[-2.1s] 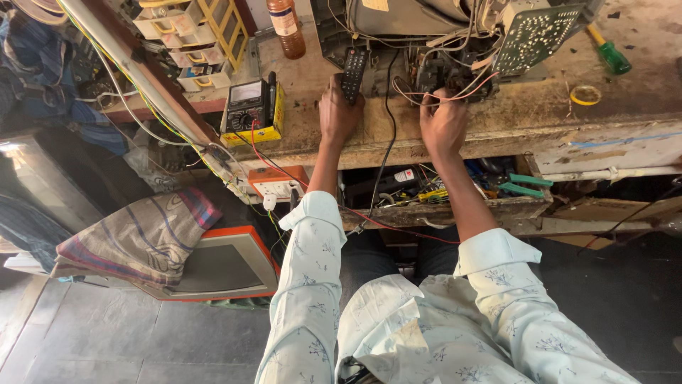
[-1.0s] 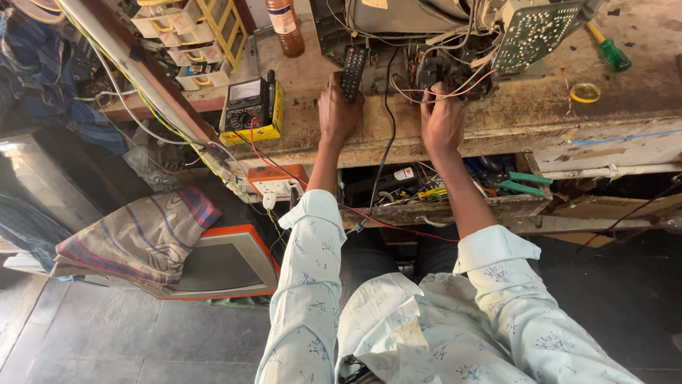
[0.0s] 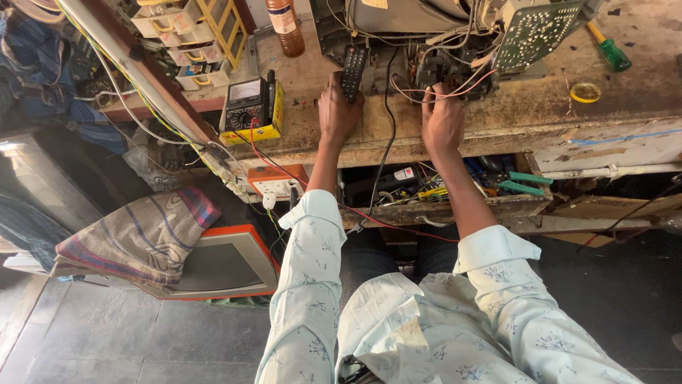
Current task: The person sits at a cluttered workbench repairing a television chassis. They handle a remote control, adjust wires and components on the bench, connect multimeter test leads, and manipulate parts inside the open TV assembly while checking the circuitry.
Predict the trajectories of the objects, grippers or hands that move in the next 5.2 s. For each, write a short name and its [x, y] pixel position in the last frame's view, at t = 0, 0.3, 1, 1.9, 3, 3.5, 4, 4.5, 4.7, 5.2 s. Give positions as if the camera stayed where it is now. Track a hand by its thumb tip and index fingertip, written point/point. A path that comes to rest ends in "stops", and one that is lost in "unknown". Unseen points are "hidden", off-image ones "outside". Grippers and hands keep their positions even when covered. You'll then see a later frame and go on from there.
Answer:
right hand: [426, 85]/[433, 83] [426, 82]/[434, 80] [427, 77]/[434, 78] [426, 75]/[431, 81] [421, 75]/[430, 74] [419, 78]/[429, 78] stops

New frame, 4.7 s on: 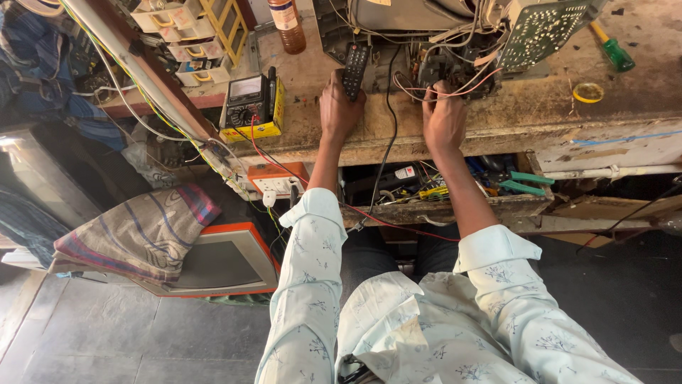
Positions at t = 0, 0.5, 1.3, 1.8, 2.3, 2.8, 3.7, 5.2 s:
black remote control: [356, 70] [354, 71] [353, 70] [352, 70] [351, 72] [351, 76] [367, 74] [384, 76]
left hand: [362, 85]/[348, 67] [361, 85]/[347, 68] [359, 86]/[346, 68] [358, 85]/[344, 65] [357, 87]/[343, 68] [357, 91]/[342, 70] [376, 83]/[360, 67] [382, 85]/[376, 71]
right hand: [427, 84]/[433, 85] [426, 82]/[432, 88] [419, 94]/[431, 91] [422, 98]/[430, 94] [420, 99]/[428, 96] [418, 100]/[428, 101] [370, 81]/[377, 73] [379, 66]/[375, 68]

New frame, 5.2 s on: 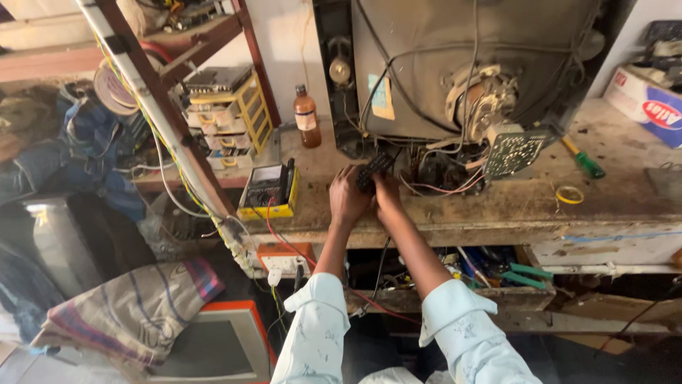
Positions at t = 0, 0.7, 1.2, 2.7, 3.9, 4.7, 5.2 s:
right hand: [370, 161]/[367, 163] [370, 161]/[367, 159] [370, 162]/[367, 159] [379, 158]/[375, 158] [387, 157]/[378, 161] [368, 167]/[370, 162] [374, 163]/[373, 161]

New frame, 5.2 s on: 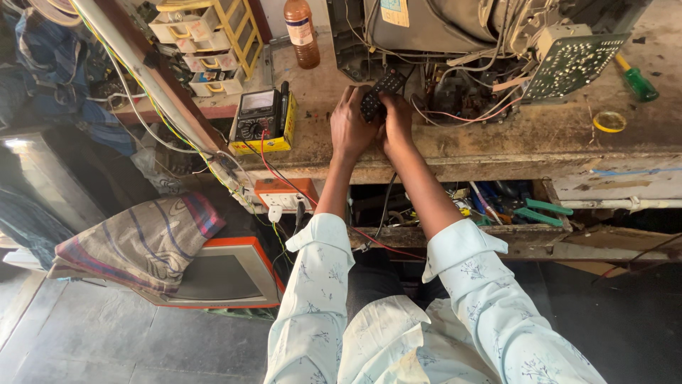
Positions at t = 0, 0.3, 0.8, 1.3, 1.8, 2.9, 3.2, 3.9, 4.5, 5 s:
right hand: [382, 84]/[380, 82] [385, 66]/[380, 68] [390, 55]/[382, 62] stops

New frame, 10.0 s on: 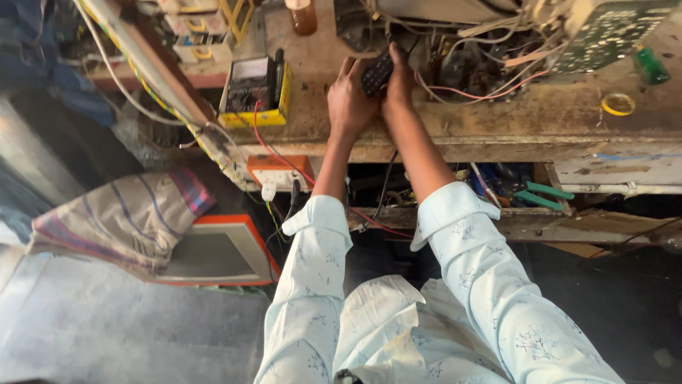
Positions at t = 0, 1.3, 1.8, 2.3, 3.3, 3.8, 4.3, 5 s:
black remote control: [378, 73] hidden hidden hidden [364, 64] [364, 63] stops

